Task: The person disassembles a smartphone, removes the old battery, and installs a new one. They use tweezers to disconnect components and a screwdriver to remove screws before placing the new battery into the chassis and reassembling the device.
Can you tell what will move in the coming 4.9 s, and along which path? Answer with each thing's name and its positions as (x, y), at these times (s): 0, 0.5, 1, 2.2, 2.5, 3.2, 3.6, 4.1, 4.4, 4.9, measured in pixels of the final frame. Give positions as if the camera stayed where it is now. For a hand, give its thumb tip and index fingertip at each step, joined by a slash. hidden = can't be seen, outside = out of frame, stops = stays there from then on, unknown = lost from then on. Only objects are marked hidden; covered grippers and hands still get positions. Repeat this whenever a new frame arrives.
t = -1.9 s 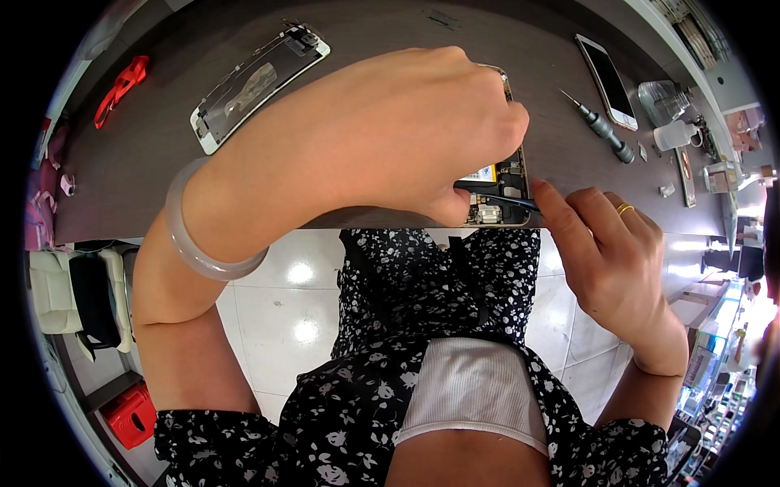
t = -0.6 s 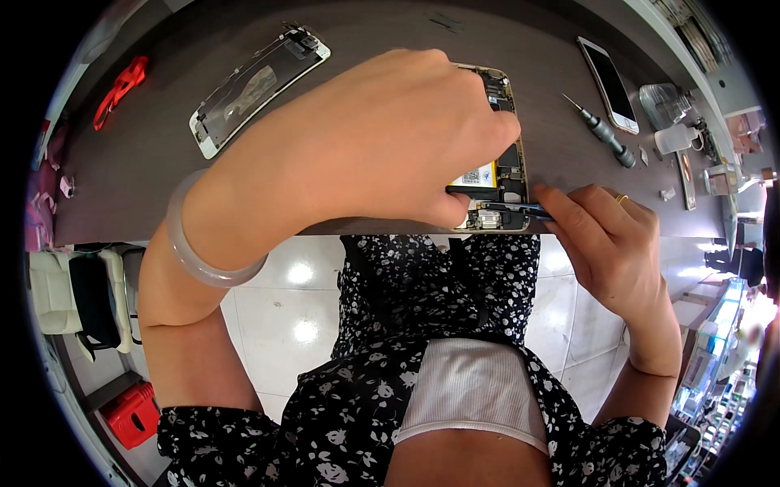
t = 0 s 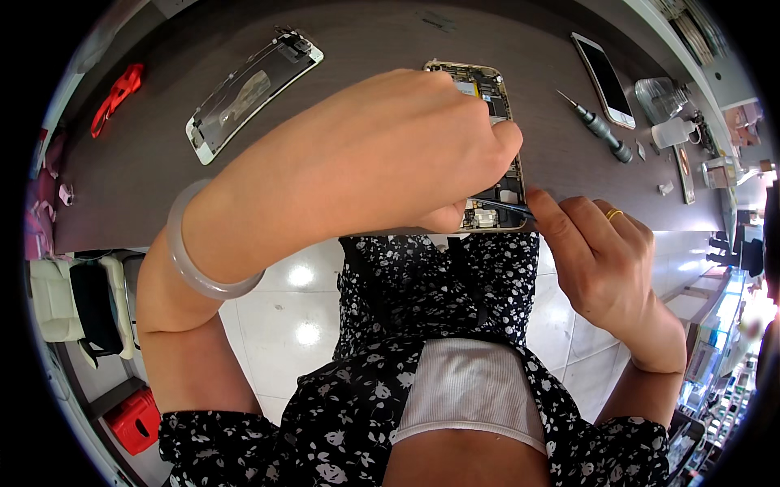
left hand: (429, 181)/(446, 146) (427, 185)/(456, 142) (464, 212)/(468, 190) (459, 196)/(458, 186) (459, 196)/(458, 186) (459, 201)/(458, 191) (456, 202)/(456, 192) (458, 205)/(456, 192) (457, 209)/(456, 196) (445, 200)/(443, 191)
right hand: (555, 237)/(539, 192) (553, 233)/(539, 202) (538, 222)/(535, 195) (534, 233)/(526, 194) (529, 228)/(514, 192) (536, 221)/(535, 197) (536, 219)/(539, 197) (544, 218)/(545, 196) (529, 206)/(551, 192) (535, 217)/(545, 197)

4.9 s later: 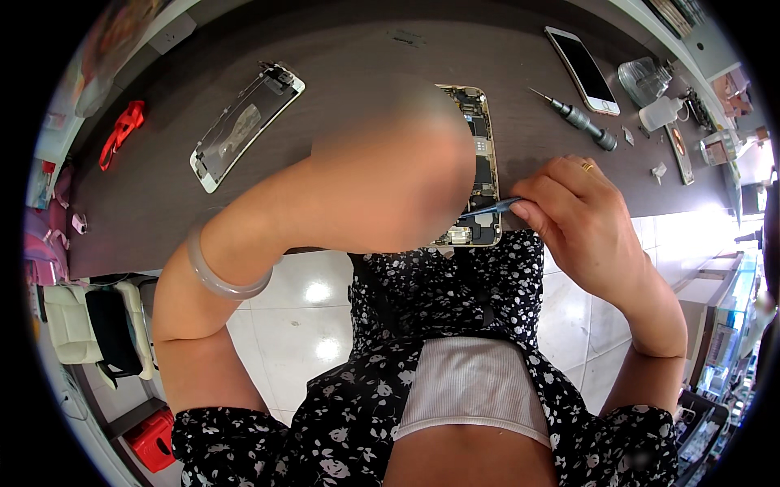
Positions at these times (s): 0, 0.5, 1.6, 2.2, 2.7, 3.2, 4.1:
opened phone chassis with battery: (458, 164) (454, 168) (468, 184) (454, 158) (461, 155) stops
dark blue tweezers: (508, 205) (510, 207) (532, 253) (565, 255) (563, 263) (626, 255) (634, 262)
white adhesive strip: hidden hidden (483, 262) (522, 255) (520, 252) (582, 210) (644, 161)
left hand: (430, 208)/(427, 200) (437, 217)/(445, 200) (436, 257)/(504, 191) (431, 225)/(485, 156) (512, 261)/(519, 247) (547, 177)/(539, 171) (592, 80)/(577, 56)
right hand: (520, 216)/(526, 195) (520, 213)/(526, 195) (518, 266)/(535, 237) (547, 259)/(568, 231) (553, 263)/(557, 245) (611, 248)/(613, 240) (622, 262)/(626, 254)

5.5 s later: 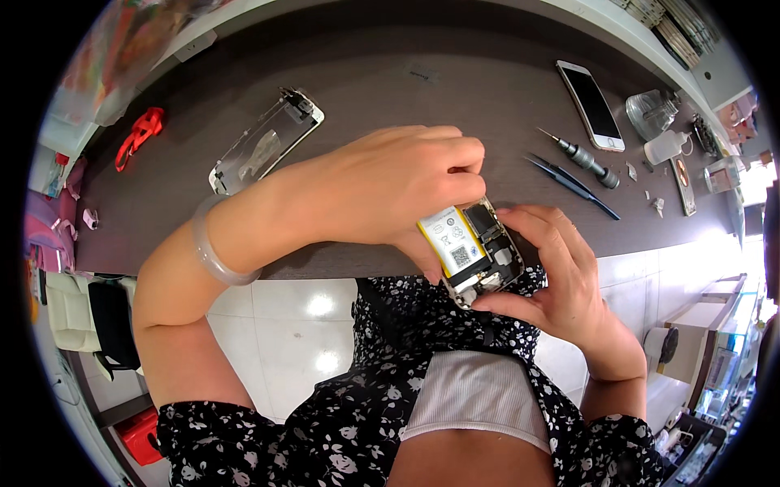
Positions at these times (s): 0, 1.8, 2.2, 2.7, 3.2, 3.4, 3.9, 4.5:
opened phone chassis with battery: (456, 224) (466, 223) (469, 223) (468, 224) (462, 226) (464, 222) (471, 191) (448, 152)
dark blue tweezers: (574, 186) (602, 251) (599, 277) (584, 271) (614, 231) (596, 190) (545, 155) (545, 155)
left hand: (421, 262)/(461, 204) (426, 250)/(450, 194) (428, 250)/(458, 202) (415, 255)/(454, 201) (410, 251)/(459, 193) (410, 244)/(457, 184) (421, 225)/(455, 140) (459, 134)/(472, 74)
right hand: (480, 297)/(507, 216) (592, 262)/(618, 238) (580, 285)/(608, 268) (556, 286)/(593, 256) (587, 234)/(619, 180) (594, 221)/(597, 181) (528, 238)/(555, 164) (420, 253)/(487, 130)

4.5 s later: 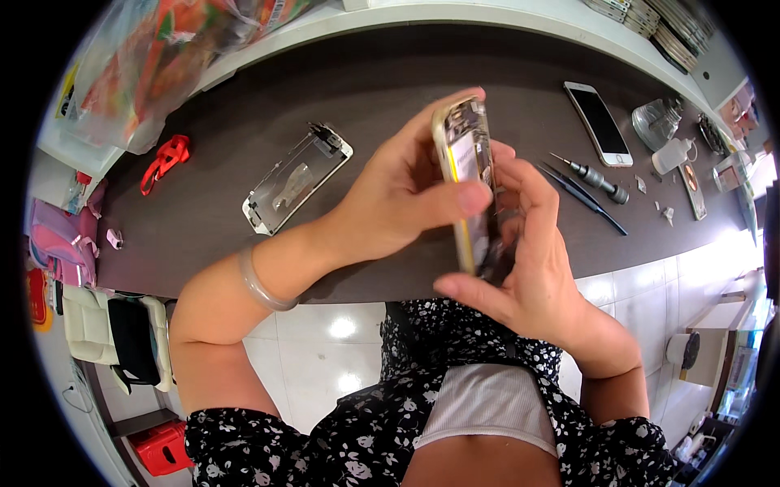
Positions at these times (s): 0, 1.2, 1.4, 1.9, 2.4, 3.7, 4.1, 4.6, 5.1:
opened phone chassis with battery: (469, 186) (444, 218) (445, 223) (445, 226) (439, 228) (446, 238) (444, 222) stops
left hand: (479, 174)/(486, 110) (459, 120)/(510, 192) (467, 126)/(509, 200) (472, 130)/(510, 203) (482, 130)/(503, 219) (479, 139)/(497, 218) (484, 126)/(494, 202) (475, 124)/(495, 189) (479, 122)/(499, 184)
right hand: (447, 277)/(503, 164) (507, 177)/(487, 151) (508, 167)/(491, 161) (512, 161)/(500, 163) (504, 209)/(486, 172) (483, 202)/(470, 193) (475, 220)/(442, 193) (444, 241)/(444, 199) (448, 228)/(450, 192)

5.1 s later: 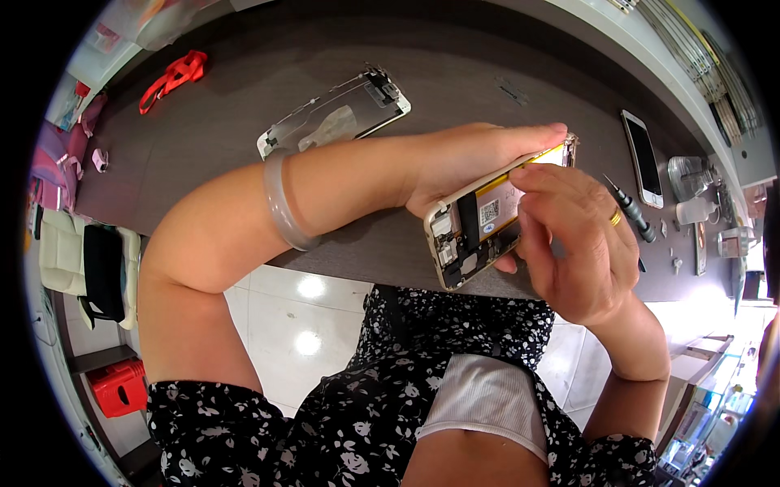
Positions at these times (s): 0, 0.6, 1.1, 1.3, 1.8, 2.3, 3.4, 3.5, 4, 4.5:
left hand: (567, 124)/(556, 191) (568, 122)/(550, 215) (560, 125)/(549, 219) (561, 123)/(547, 218) (564, 111)/(551, 217) (561, 119)/(557, 213) (567, 143)/(560, 215) (563, 139)/(559, 212) (558, 142)/(554, 215) (563, 147)/(546, 229)
right hand: (520, 226)/(537, 189) (540, 199)/(546, 186) (533, 181)/(537, 171) (536, 173)/(539, 162) (606, 167)/(612, 155) (615, 210)/(644, 214) (611, 204)/(638, 210) (615, 207)/(639, 214) (591, 223)/(612, 230) (604, 205)/(625, 207)

